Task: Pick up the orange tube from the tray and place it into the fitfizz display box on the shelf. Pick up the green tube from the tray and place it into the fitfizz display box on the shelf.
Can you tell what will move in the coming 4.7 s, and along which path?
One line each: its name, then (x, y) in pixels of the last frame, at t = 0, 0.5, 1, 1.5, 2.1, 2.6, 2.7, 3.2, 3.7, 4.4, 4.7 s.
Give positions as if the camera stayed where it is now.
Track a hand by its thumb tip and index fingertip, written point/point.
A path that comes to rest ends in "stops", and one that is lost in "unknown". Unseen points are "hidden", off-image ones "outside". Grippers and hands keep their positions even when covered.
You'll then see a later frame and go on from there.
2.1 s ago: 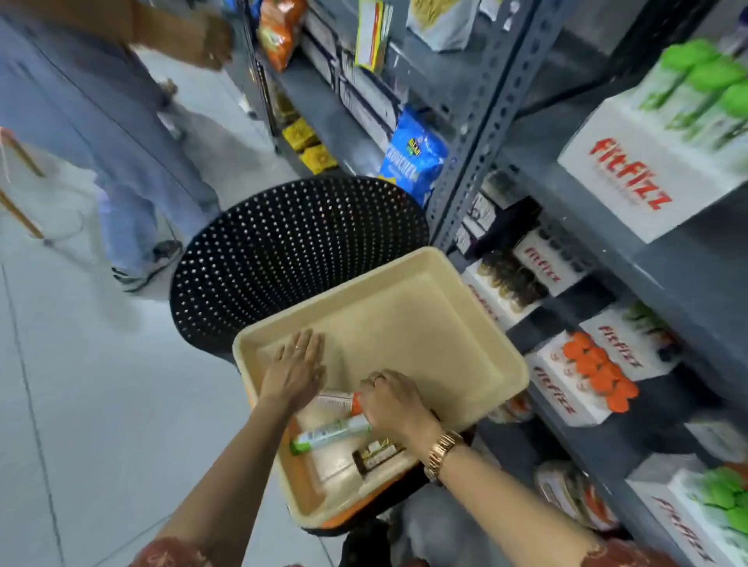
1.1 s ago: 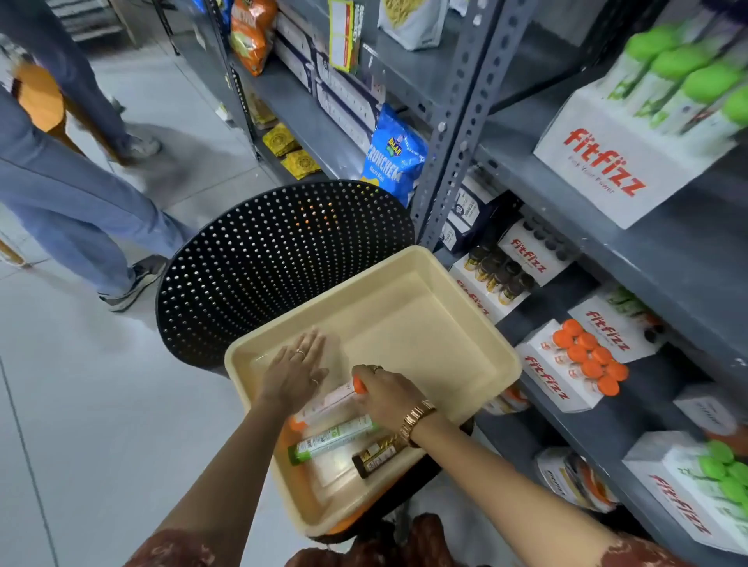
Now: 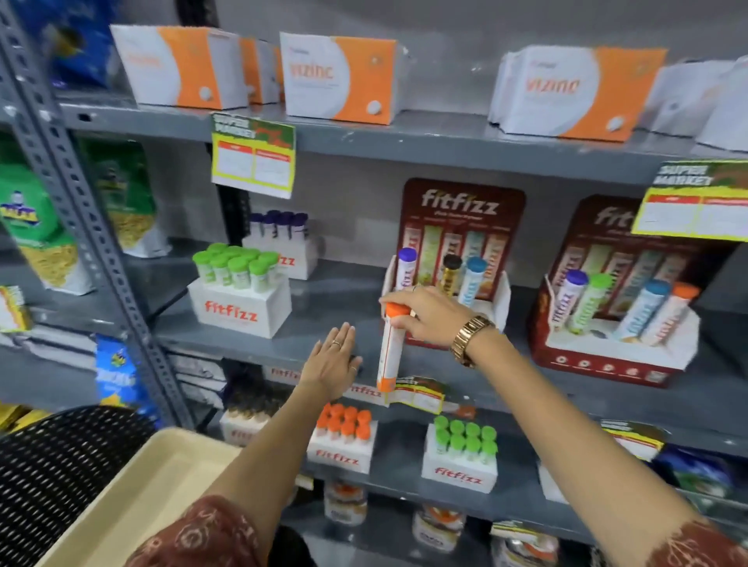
white tube with orange cap: (392, 347) (435, 289) (434, 268) (445, 278) (494, 280) (494, 284) (493, 284) (492, 288) stops
left hand: (361, 354)/(353, 325) (383, 354)/(376, 332) (384, 353)/(376, 332) (386, 353)/(377, 332) (385, 354)/(377, 333) (386, 354)/(377, 333) (386, 355)/(377, 333) (386, 354)/(377, 333) (236, 431)/(230, 433) outside outside
right hand: (393, 314)/(381, 293) (434, 259)/(416, 256) (434, 253)/(439, 245) (438, 269)/(434, 250) (487, 264)/(496, 243) (493, 263)/(503, 244) (491, 264)/(501, 244) (490, 283)/(500, 255) (320, 351)/(311, 348) outside outside

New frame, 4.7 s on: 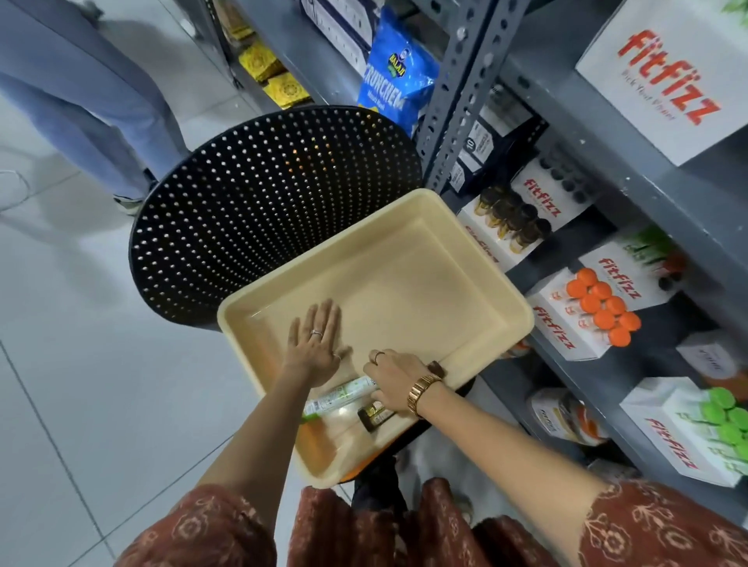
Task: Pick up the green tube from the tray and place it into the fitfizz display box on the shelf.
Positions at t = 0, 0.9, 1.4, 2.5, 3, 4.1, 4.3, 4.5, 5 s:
white tube with green cap: (340, 397) (489, 329) outside outside outside outside outside stops
left hand: (348, 341)/(334, 302) (484, 277)/(466, 218) outside outside outside outside outside (688, 279)/(652, 246) (381, 327)/(376, 300)
right hand: (370, 388)/(370, 368) (553, 336)/(542, 302) outside outside outside outside outside outside (470, 334)/(464, 324)

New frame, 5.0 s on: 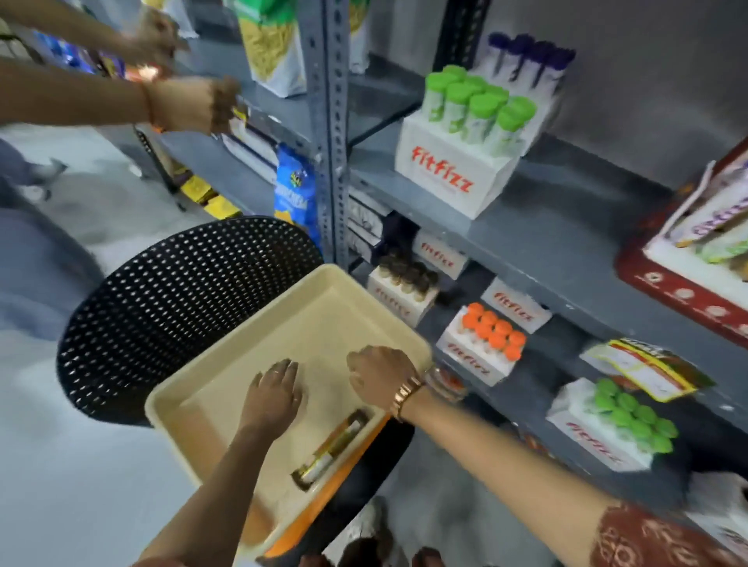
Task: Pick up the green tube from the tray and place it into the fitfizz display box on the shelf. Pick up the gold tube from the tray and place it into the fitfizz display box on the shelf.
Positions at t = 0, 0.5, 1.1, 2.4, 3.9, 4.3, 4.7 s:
gold tube with black cap: (331, 449) (320, 452) (322, 430) outside outside outside outside
left hand: (299, 385)/(294, 363) (302, 417)/(280, 383) (300, 412)/(280, 376) outside outside stops
right hand: (358, 370)/(357, 364) (349, 420)/(342, 416) (365, 412)/(349, 407) outside outside outside outside

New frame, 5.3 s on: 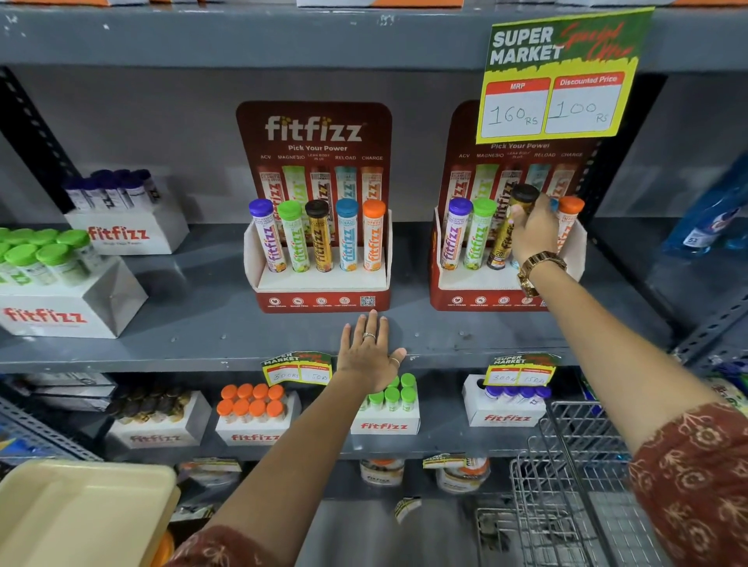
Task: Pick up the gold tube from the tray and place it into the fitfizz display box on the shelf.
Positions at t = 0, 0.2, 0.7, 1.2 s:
right hand: (523, 204)/(532, 200) (522, 205)/(533, 201) (521, 213)/(530, 202) (514, 220)/(527, 209)

